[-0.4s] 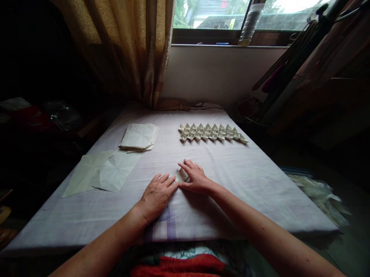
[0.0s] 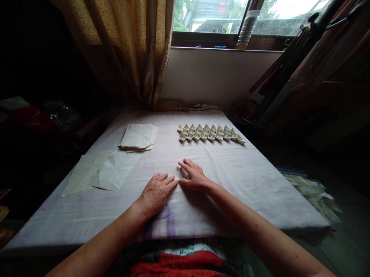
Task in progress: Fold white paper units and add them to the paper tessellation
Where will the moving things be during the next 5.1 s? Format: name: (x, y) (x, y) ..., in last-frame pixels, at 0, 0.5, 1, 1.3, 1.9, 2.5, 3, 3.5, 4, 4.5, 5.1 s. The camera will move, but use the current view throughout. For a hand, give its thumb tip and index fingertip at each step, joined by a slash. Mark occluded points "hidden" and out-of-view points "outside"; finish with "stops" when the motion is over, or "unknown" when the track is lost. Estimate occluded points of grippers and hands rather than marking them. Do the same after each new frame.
small folded white paper unit: (180, 176) (180, 178) (176, 182) (181, 176) (180, 176) (178, 179) (181, 176) (180, 165) (175, 161) (173, 159) (173, 158)
left hand: (171, 188)/(178, 182) (171, 190)/(180, 184) (172, 191)/(180, 186) (171, 191)/(181, 186) (172, 190)/(181, 185) (173, 183)/(179, 177) (177, 181)/(177, 174) (170, 175)/(175, 167) (168, 167)/(173, 166) stops
right hand: (180, 181)/(178, 164) (185, 176)/(187, 158) (179, 187)/(173, 174) (189, 180)/(184, 168) (187, 184)/(184, 169) (182, 177)/(178, 168) (191, 178)/(179, 164) (185, 167)/(185, 171) (181, 165)/(176, 165) (180, 166)/(176, 167) (178, 160)/(180, 163)

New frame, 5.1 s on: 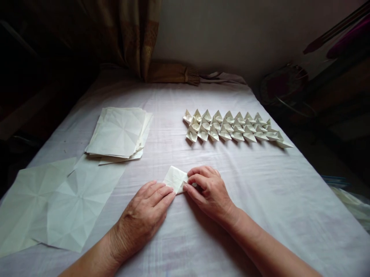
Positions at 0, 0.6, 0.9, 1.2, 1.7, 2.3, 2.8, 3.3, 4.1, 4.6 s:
small folded white paper unit: (176, 180) (176, 180) (176, 180) (175, 180) (177, 179) (182, 181) (182, 180) (180, 190) (184, 192) (185, 188)
left hand: (165, 204)/(177, 196) (168, 205)/(179, 195) (169, 205)/(179, 195) (169, 205)/(180, 195) (170, 207)/(181, 195) (171, 202)/(180, 198) (175, 193)/(182, 193) (167, 196)/(177, 190) (183, 206)/(180, 206) (181, 195)/(172, 201)
right hand: (185, 184)/(188, 188) (185, 183)/(189, 187) (185, 182)/(190, 186) (185, 183)/(190, 186) (184, 187)/(190, 184) (199, 181)/(195, 182) (191, 194)/(187, 192) (191, 189)/(190, 195) (195, 206)/(189, 204) (191, 198)/(193, 206)

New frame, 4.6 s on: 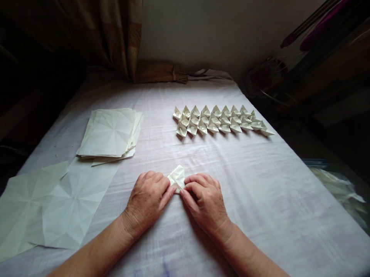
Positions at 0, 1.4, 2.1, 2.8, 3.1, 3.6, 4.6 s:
left hand: (173, 186)/(166, 193) (172, 185)/(166, 193) (170, 186)/(167, 185) (171, 188)/(172, 186) (169, 191)/(175, 185) (169, 195)/(177, 185) (166, 214)/(176, 191)
right hand: (183, 188)/(185, 195) (185, 188)/(185, 192) (184, 187)/(179, 184) (181, 185)/(181, 186) (181, 185)/(181, 184) (180, 186)/(177, 181) (188, 203)/(178, 194)

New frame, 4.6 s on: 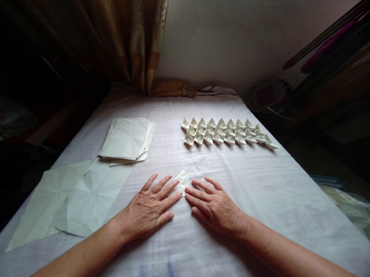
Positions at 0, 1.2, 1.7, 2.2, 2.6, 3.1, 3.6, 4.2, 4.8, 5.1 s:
small folded white paper unit: (182, 183) (180, 186) (182, 186) (182, 184) (177, 185) (176, 183) hidden hidden (177, 192) (177, 193)
left hand: (172, 215)/(182, 195) (179, 220)/(181, 196) (186, 215)/(186, 193) (190, 217)/(190, 196) (182, 218)/(182, 200) (176, 213)/(173, 200) (176, 212)/(174, 193) (174, 213)/(174, 193) (171, 210)/(171, 192) (172, 209)/(172, 191)
right hand: (193, 207)/(184, 198) (192, 210)/(183, 198) (198, 214)/(188, 202) (192, 189)/(184, 179) (190, 193)/(184, 185) (191, 199)/(186, 197) (177, 194)/(172, 183) (176, 191)/(170, 182) (177, 184)/(173, 179) (180, 179)/(175, 177)

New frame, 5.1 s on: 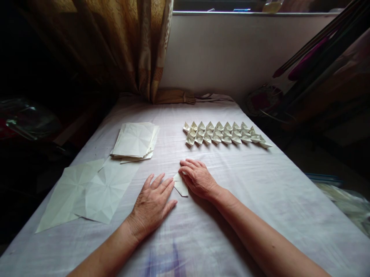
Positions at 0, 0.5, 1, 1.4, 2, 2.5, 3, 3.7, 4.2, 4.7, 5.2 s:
left hand: (176, 198)/(176, 183) (182, 190)/(181, 177) (180, 186)/(181, 175) (179, 187)/(181, 175) (180, 187)/(180, 175) (179, 186)/(181, 175) (173, 188)/(178, 175) (177, 184)/(178, 185) (173, 181)/(170, 186) (171, 181)/(169, 183) (173, 184)/(181, 181)
right hand: (183, 173)/(178, 172) (196, 179)/(190, 180) (198, 182)/(190, 178) (197, 182)/(190, 176) (195, 181)/(190, 177) (193, 181)/(190, 182) (193, 180)/(190, 181) (189, 180)/(187, 181) (189, 178)/(190, 181) (189, 177)/(191, 181) (191, 176)/(190, 176)

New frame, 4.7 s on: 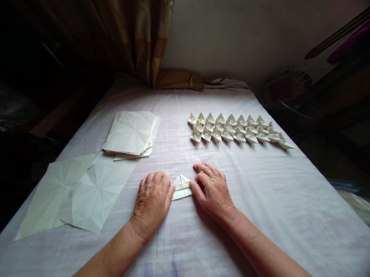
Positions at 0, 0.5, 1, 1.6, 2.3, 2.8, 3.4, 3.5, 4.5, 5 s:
small folded white paper unit: (181, 186) (182, 186) (181, 187) (180, 189) (179, 187) (179, 188) (180, 188) (180, 188) (191, 182) (192, 182)
left hand: (172, 185)/(169, 187) (174, 189)/(183, 186) (173, 190)/(183, 186) (158, 197)/(171, 191) (151, 195)/(165, 190) (162, 192)/(167, 187) (163, 202)/(172, 194) (168, 199)/(172, 194) (189, 183)/(185, 181) (192, 184)/(184, 168)
right hand: (193, 181)/(195, 186) (195, 180)/(194, 180) (193, 196)/(183, 189) (194, 196)/(188, 188) (192, 202)/(185, 183) (191, 202)/(185, 183) (192, 201)/(186, 183) (195, 197)/(189, 183) (203, 190)/(205, 167) (202, 190)/(198, 193)

